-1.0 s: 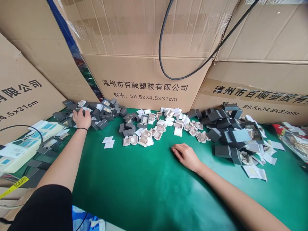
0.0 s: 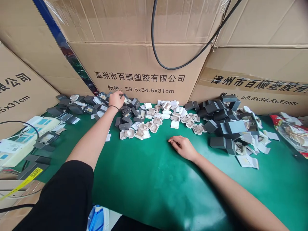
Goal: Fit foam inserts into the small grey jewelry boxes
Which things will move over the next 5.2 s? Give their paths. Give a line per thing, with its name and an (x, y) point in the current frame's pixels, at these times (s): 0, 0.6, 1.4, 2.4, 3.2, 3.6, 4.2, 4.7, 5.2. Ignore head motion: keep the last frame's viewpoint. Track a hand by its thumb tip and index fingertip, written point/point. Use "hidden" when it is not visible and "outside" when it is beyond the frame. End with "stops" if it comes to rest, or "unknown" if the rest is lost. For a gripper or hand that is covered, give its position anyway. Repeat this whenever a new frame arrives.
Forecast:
small grey jewelry box: hidden (166, 138) (162, 130) (164, 133) (164, 134) (166, 135) stops
white square insert: (175, 124) (175, 124) (174, 124) (170, 133) (168, 134) (164, 135) stops
left hand: (124, 97)/(123, 94) (166, 129)/(164, 131) (160, 126)/(165, 124) (162, 126)/(168, 126) (163, 128)/(167, 126) (164, 129)/(168, 128) (166, 130)/(169, 124) stops
right hand: (172, 142)/(168, 144) (173, 138)/(170, 138) (177, 126)/(177, 128) (177, 128)/(175, 128) (174, 133)/(172, 133) (169, 135)/(168, 134) (167, 134)/(167, 134) (167, 134)/(166, 132) (166, 137)/(166, 134)

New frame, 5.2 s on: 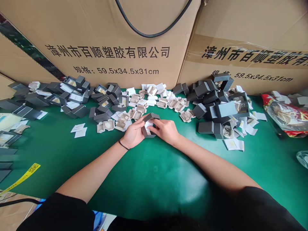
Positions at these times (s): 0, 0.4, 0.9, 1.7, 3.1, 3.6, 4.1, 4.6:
right hand: (149, 127)/(150, 124) (148, 127)/(152, 124) (149, 129)/(151, 132) (152, 130)/(153, 133) (150, 129)/(151, 130) (150, 127)/(147, 121) stops

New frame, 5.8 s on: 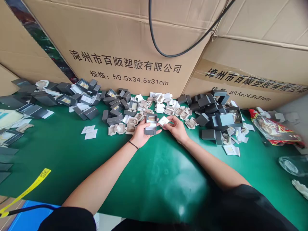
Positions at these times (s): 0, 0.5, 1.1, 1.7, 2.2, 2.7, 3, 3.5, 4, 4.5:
small grey jewelry box: (151, 124) (157, 130) (157, 125) (160, 129) (160, 129) (157, 131) (127, 122) (111, 125) (128, 129) (142, 130)
white square insert: (151, 126) (157, 131) (157, 126) hidden hidden hidden hidden hidden hidden hidden
white square insert: (164, 121) (168, 120) (171, 116) (159, 129) (159, 126) (156, 132) (128, 122) (112, 124) (129, 127) (144, 127)
white folded insert with flaps: hidden hidden hidden hidden hidden hidden hidden (132, 127) (157, 120) (159, 128)
left hand: (152, 123)/(155, 116) (157, 127)/(160, 118) (155, 121)/(160, 118) (155, 121)/(159, 119) (157, 122)/(160, 120) (158, 123)/(159, 121) (129, 111)/(135, 112) (112, 112)/(118, 115) (128, 115)/(136, 116) (142, 120)/(150, 121)
right hand: (164, 124)/(167, 120) (166, 123)/(168, 118) (175, 117)/(172, 116) (165, 124)/(161, 123) (165, 125)/(161, 122) (161, 132)/(157, 125) (157, 130)/(152, 126) (138, 125)/(133, 123) (161, 116)/(161, 121) (164, 120)/(161, 122)

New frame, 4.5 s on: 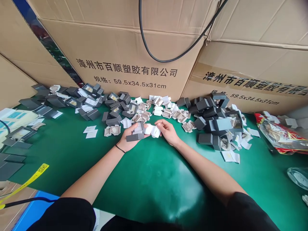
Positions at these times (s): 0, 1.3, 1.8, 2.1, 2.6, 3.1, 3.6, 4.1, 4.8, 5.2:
small grey jewelry box: (136, 132) (138, 131) (128, 131) (123, 128) (128, 127) (126, 128) (130, 128) (131, 129) (130, 130) (132, 133)
white square insert: (138, 130) (138, 129) (134, 126) (131, 124) (126, 121) (125, 121) hidden hidden hidden (133, 132)
white folded insert with flaps: (153, 131) (150, 128) (147, 130) (144, 126) (147, 126) (145, 126) (151, 126) (153, 127) (148, 127) (148, 130)
left hand: (137, 123)/(144, 124) (138, 123)/(144, 124) (133, 122)/(137, 122) (129, 120)/(134, 122) (133, 123)/(139, 119) (131, 122)/(138, 119) (134, 123)/(139, 123) (135, 124)/(142, 123) (132, 121)/(137, 121) (134, 122)/(139, 123)
right hand: (157, 124)/(155, 125) (151, 133)/(149, 123) (149, 135)/(148, 123) (149, 136)/(151, 118) (152, 132)/(150, 122) (154, 130)/(149, 126) (155, 126)/(153, 129) (155, 128)/(155, 131) (154, 129)/(149, 125) (150, 137)/(148, 124)

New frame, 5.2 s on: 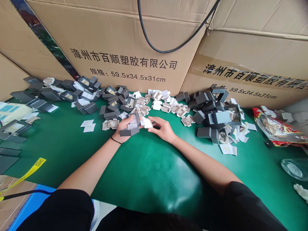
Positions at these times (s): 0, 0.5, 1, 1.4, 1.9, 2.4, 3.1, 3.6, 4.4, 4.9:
small grey jewelry box: (131, 126) (134, 130) (134, 130) (137, 129) (139, 128) (137, 127) (134, 126) (140, 128) (143, 136) (143, 136)
white square insert: (132, 126) (135, 131) (134, 132) (137, 132) (138, 133) (137, 130) (136, 128) (142, 131) hidden hidden
white folded insert with flaps: (146, 123) (147, 126) (147, 126) (149, 125) (151, 123) (150, 124) (150, 123) (157, 116) (156, 121) (153, 126)
left hand: (132, 116)/(137, 116) (137, 121)/(140, 120) (136, 121)/(140, 120) (140, 123)/(143, 121) (143, 123)/(148, 123) (142, 119)/(145, 122) (139, 119)/(144, 119) (146, 123)/(143, 120) (145, 127)/(150, 122) (149, 129)/(149, 128)
right hand: (148, 130)/(147, 118) (147, 135)/(144, 120) (147, 135)/(144, 121) (147, 132)/(146, 122) (150, 127)/(149, 118) (148, 129)/(147, 118) (148, 129)/(148, 118) (161, 115)/(155, 112) (159, 121)/(151, 118) (155, 130)/(146, 121)

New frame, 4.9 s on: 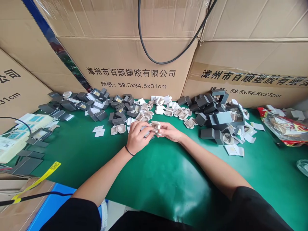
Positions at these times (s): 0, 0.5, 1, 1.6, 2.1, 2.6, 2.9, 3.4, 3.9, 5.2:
white folded insert with flaps: (157, 128) (155, 127) (154, 123) (154, 126) (155, 123) (152, 126) (152, 127) (148, 123) (150, 125) (147, 123)
left hand: (153, 131)/(153, 130) (149, 130)/(152, 130) (151, 130)/(153, 128) (150, 129)/(153, 124) (140, 122)/(143, 120) (147, 124)/(147, 128) (149, 125)/(147, 131) (143, 121)/(143, 124) (145, 123)/(147, 126) (144, 120)/(147, 121)
right hand: (158, 131)/(150, 124) (158, 131)/(151, 125) (157, 127)/(152, 123) (155, 130)/(150, 122) (153, 128)/(152, 119) (152, 132)/(150, 120) (152, 132)/(149, 121) (157, 118)/(150, 117) (156, 122)/(155, 123) (151, 130)/(149, 118)

